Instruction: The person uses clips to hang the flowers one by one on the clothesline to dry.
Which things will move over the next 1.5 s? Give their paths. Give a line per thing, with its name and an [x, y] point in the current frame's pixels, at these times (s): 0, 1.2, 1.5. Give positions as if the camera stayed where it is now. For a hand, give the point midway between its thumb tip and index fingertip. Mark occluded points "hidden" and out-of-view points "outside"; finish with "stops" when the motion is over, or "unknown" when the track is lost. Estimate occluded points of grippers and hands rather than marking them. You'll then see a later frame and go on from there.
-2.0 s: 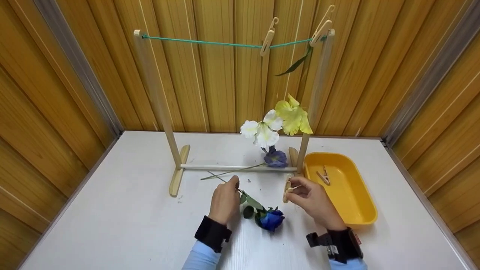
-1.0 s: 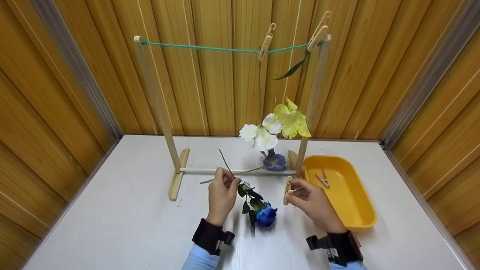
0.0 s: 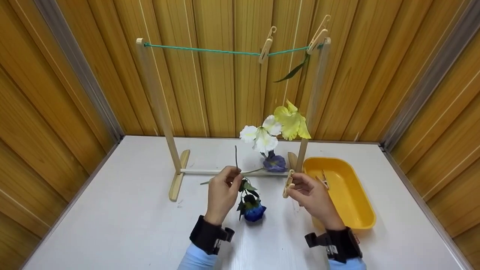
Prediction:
blue rose with leafy stem: [250, 200] [244, 177] [242, 169]
large beige clothespin with hook: [288, 184] [283, 151] [278, 140]
left hand: [246, 176] [245, 148] [241, 139]
right hand: [292, 186] [286, 154] [280, 145]

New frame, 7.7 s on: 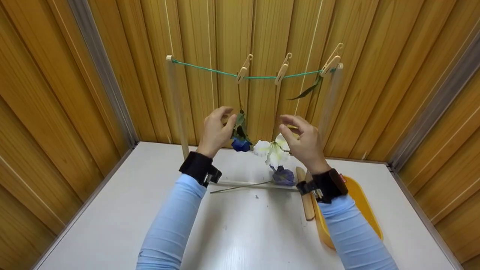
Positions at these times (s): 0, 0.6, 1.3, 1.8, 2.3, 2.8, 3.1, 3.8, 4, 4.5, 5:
small pale pink clothespin: hidden [332, 198] [332, 198] [332, 198] [332, 198] hidden hidden hidden [327, 195] [327, 197] [326, 190]
left hand: [239, 115] [244, 155] [257, 189] [261, 197] [274, 202] [300, 207] [311, 206] [323, 209] [323, 210] [322, 210] [314, 206]
right hand: [285, 124] [297, 171] [302, 195] [306, 199] [309, 199] [322, 195] [327, 191] [331, 196] [331, 198] [332, 205] [329, 194]

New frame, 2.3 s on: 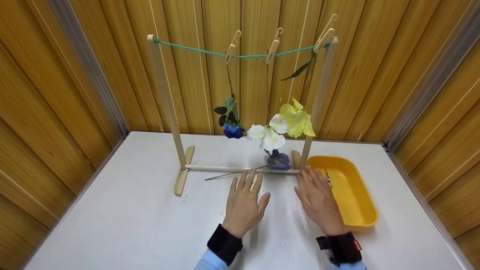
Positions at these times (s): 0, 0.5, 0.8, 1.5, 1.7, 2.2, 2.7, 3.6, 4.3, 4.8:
small pale pink clothespin: [329, 180] hidden hidden hidden [322, 177] [322, 179] [322, 172] [295, 173] [280, 183] [278, 184]
left hand: [269, 186] [296, 190] [307, 189] [318, 191] [319, 192] [318, 192] [309, 189] [292, 183] [284, 195] [283, 198]
right hand: [305, 181] [318, 177] [323, 173] [327, 177] [327, 180] [328, 187] [325, 176] [297, 181] [280, 190] [281, 192]

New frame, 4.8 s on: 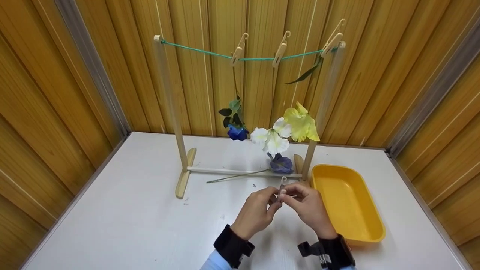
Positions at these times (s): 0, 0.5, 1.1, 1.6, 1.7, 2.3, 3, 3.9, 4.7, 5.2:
purple iris with thin stem: [277, 166] [277, 166] [277, 166] [277, 166] [277, 166] [278, 166] [282, 188] [279, 208] stops
small pale pink clothespin: [282, 188] [283, 188] [285, 189] [289, 188] [289, 188] [290, 187] [292, 188] [291, 189] stops
left hand: [286, 203] [287, 204] [266, 196] [246, 185] [244, 183] [244, 183] [242, 191] [238, 201] [238, 207] [238, 207]
right hand: [284, 196] [284, 193] [286, 195] [290, 194] [290, 194] [292, 193] [294, 194] [291, 195] stops

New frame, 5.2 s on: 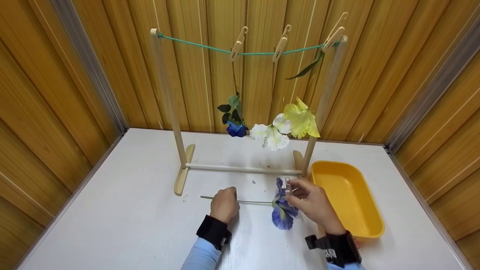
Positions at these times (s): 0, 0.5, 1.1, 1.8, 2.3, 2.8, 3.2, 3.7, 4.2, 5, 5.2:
purple iris with thin stem: [277, 205] [274, 202] [267, 204] [259, 204] [249, 206] [241, 209] [240, 204] [243, 204] [245, 203] [244, 196] [242, 193]
small pale pink clothespin: [288, 187] [286, 188] [287, 187] [288, 187] [288, 187] [288, 185] [288, 184] [289, 184] [285, 182] [268, 156] [263, 147]
left hand: [238, 204] [233, 198] [232, 185] [235, 172] [240, 170] [241, 169] [241, 169] [242, 169] [243, 170] [235, 162] [234, 157]
right hand: [289, 192] [288, 193] [289, 193] [289, 193] [289, 193] [289, 192] [290, 190] [290, 190] [287, 187] [269, 163] [265, 155]

